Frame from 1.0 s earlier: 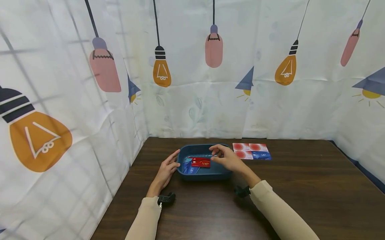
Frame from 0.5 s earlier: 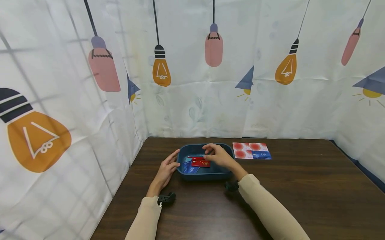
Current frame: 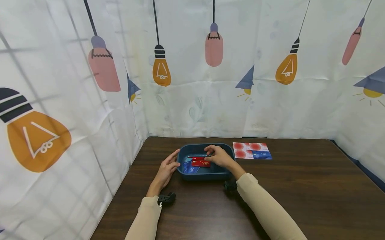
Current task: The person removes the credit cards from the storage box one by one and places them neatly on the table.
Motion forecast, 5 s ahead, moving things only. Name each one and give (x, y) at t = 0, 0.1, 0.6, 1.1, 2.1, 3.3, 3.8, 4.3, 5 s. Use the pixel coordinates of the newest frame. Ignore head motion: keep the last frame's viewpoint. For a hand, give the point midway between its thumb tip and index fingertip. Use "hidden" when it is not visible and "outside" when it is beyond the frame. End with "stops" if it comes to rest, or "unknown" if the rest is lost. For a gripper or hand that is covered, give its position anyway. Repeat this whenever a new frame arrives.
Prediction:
red VIP card: (201, 162) (201, 162) (201, 162) (200, 162) (201, 163) (199, 161) (198, 160) (199, 156) (198, 151)
right hand: (199, 156) (199, 157) (199, 161) (200, 164) (201, 165) (198, 160) (198, 159) (198, 154) (198, 149)

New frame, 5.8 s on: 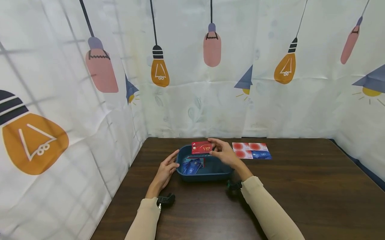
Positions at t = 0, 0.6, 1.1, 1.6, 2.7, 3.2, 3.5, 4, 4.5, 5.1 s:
red VIP card: (202, 147) (211, 146) (222, 146) (233, 145) (246, 155) (246, 159) (246, 162) stops
right hand: (203, 147) (212, 145) (223, 146) (235, 146) (248, 154) (249, 159) (248, 160) (248, 162) stops

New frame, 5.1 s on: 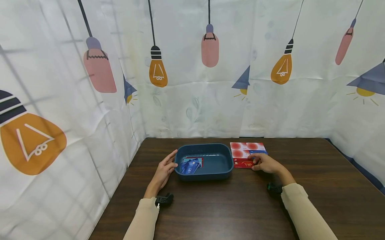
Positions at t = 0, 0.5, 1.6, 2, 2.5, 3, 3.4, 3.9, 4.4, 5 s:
right hand: (245, 164) (245, 165) (245, 165) (245, 165) (245, 160) (238, 151) (220, 155) (195, 159) (184, 161) (185, 166)

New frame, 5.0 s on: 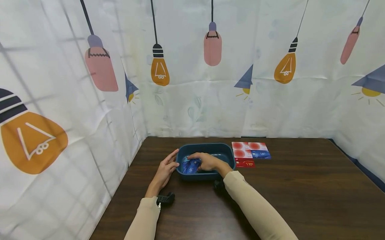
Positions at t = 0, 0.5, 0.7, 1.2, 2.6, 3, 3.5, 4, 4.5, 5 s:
blue VIP card: (192, 166) (192, 167) (193, 166) (193, 165) (194, 160) (193, 157) (193, 153) (201, 151) (209, 152) (215, 153)
right hand: (186, 166) (187, 166) (188, 166) (189, 165) (190, 160) (189, 157) (190, 152) (198, 150) (207, 152) (214, 152)

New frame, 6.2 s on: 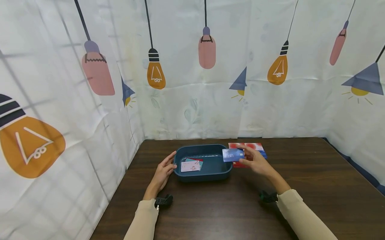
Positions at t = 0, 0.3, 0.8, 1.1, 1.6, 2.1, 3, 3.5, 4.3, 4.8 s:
blue VIP card: (233, 155) (239, 156) (244, 156) (247, 156) (250, 157) (254, 158) (261, 163) stops
right hand: (233, 154) (239, 155) (245, 156) (247, 156) (251, 157) (254, 158) (263, 162) (262, 164) stops

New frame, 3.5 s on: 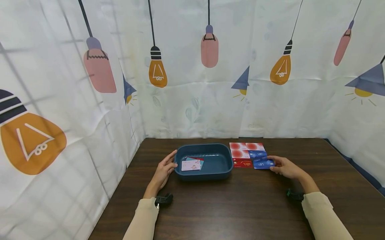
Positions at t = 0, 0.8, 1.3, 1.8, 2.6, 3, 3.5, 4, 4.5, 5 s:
right hand: (264, 164) (264, 165) (263, 166) (264, 165) (263, 165) (263, 165) (261, 160) (249, 155) (230, 157) (206, 156)

